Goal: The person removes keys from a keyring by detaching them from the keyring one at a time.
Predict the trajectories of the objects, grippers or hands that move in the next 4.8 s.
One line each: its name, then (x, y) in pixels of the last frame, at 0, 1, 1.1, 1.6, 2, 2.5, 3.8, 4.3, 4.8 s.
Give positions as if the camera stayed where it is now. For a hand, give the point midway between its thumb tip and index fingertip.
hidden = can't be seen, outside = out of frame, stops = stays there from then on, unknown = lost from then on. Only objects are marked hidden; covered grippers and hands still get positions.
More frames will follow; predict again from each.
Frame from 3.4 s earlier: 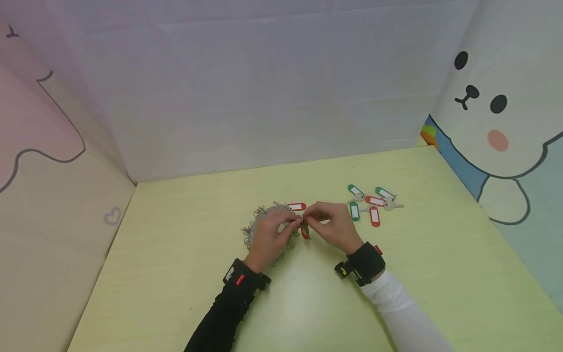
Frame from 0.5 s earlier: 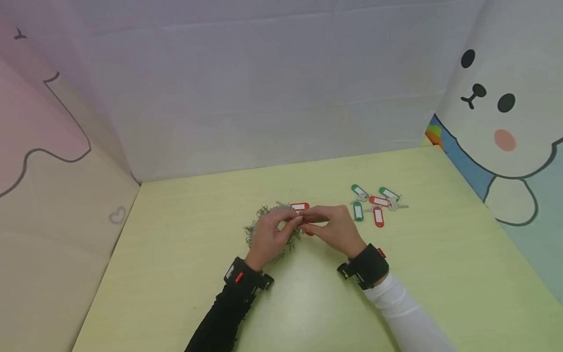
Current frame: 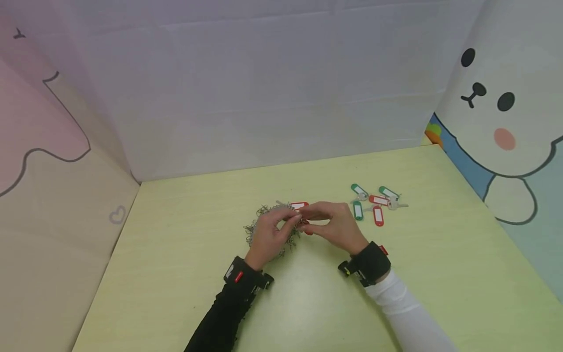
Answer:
key with red tag: (307, 228) (307, 224) (307, 224) (308, 223) (314, 218) (345, 195) stops
key with green tag: hidden hidden hidden hidden (301, 221) (299, 222) (299, 224) (308, 221) (317, 218)
key with red tag: (298, 205) (298, 205) (298, 205) (298, 205) (298, 205) (298, 205) (298, 205) (305, 213) (304, 218)
left hand: (300, 219) (302, 221) (302, 221) (301, 221) (298, 220) (297, 223) (289, 216) (296, 216) (295, 214)
right hand: (298, 221) (299, 222) (298, 222) (301, 221) (315, 211) (348, 193) (324, 208) (299, 237) (304, 224)

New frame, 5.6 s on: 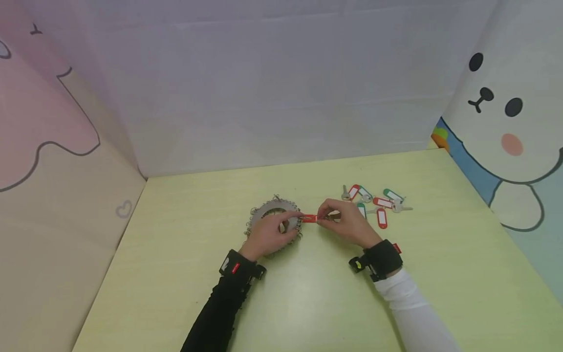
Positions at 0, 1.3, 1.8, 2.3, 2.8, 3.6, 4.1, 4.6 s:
key with green tag: (333, 217) (320, 216) (305, 227) (306, 233) (305, 231) (307, 228) (307, 221) (307, 218)
right hand: (317, 221) (312, 224) (304, 222) (303, 224) (303, 221) (307, 217) (310, 214) (308, 212)

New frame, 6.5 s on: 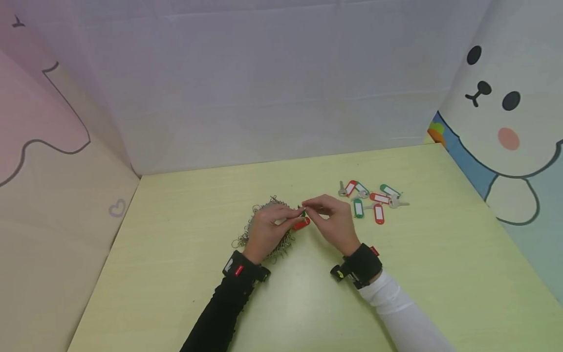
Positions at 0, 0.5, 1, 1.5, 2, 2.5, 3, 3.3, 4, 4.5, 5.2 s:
right hand: (303, 207) (305, 209) (307, 210) (308, 212) (304, 213) (301, 213) (299, 215) stops

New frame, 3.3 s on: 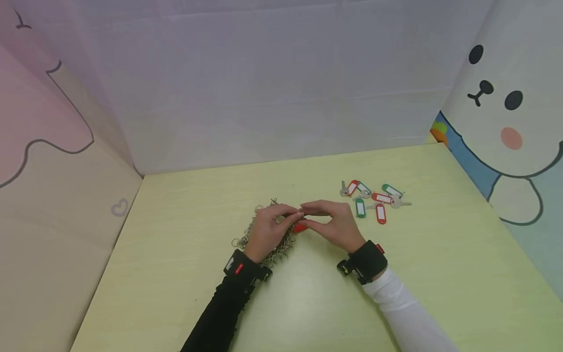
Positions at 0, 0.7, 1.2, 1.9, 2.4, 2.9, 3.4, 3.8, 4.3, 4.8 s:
key with green tag: (304, 218) (304, 220) (305, 221) (306, 226) (307, 226) (324, 204) (331, 202) stops
key with red tag: (300, 228) (300, 229) (301, 228) (299, 229) (299, 229) (301, 228) (301, 228) (301, 228) (299, 226) (302, 239)
right hand: (301, 215) (301, 217) (302, 218) (302, 219) (305, 218) (327, 203) (337, 199) (337, 199) (299, 240) (302, 238)

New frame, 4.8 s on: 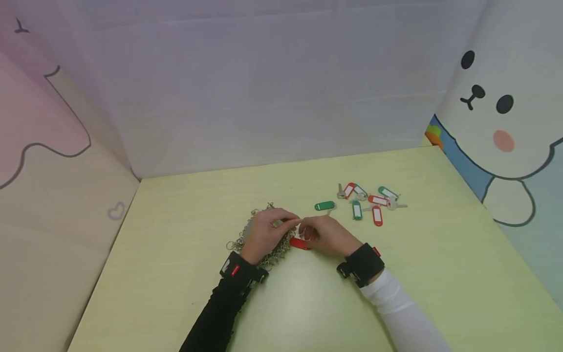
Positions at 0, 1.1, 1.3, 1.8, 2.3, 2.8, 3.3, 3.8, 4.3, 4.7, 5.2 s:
key with red tag: (300, 242) (305, 223) (308, 222) (301, 234) (304, 235) (304, 226) (300, 227) (298, 229) (299, 230) (293, 228) (292, 229)
right hand: (300, 242) (301, 223) (303, 222) (298, 230) (295, 228) (299, 219) (298, 220) (299, 218) (300, 220) (299, 223) (297, 224)

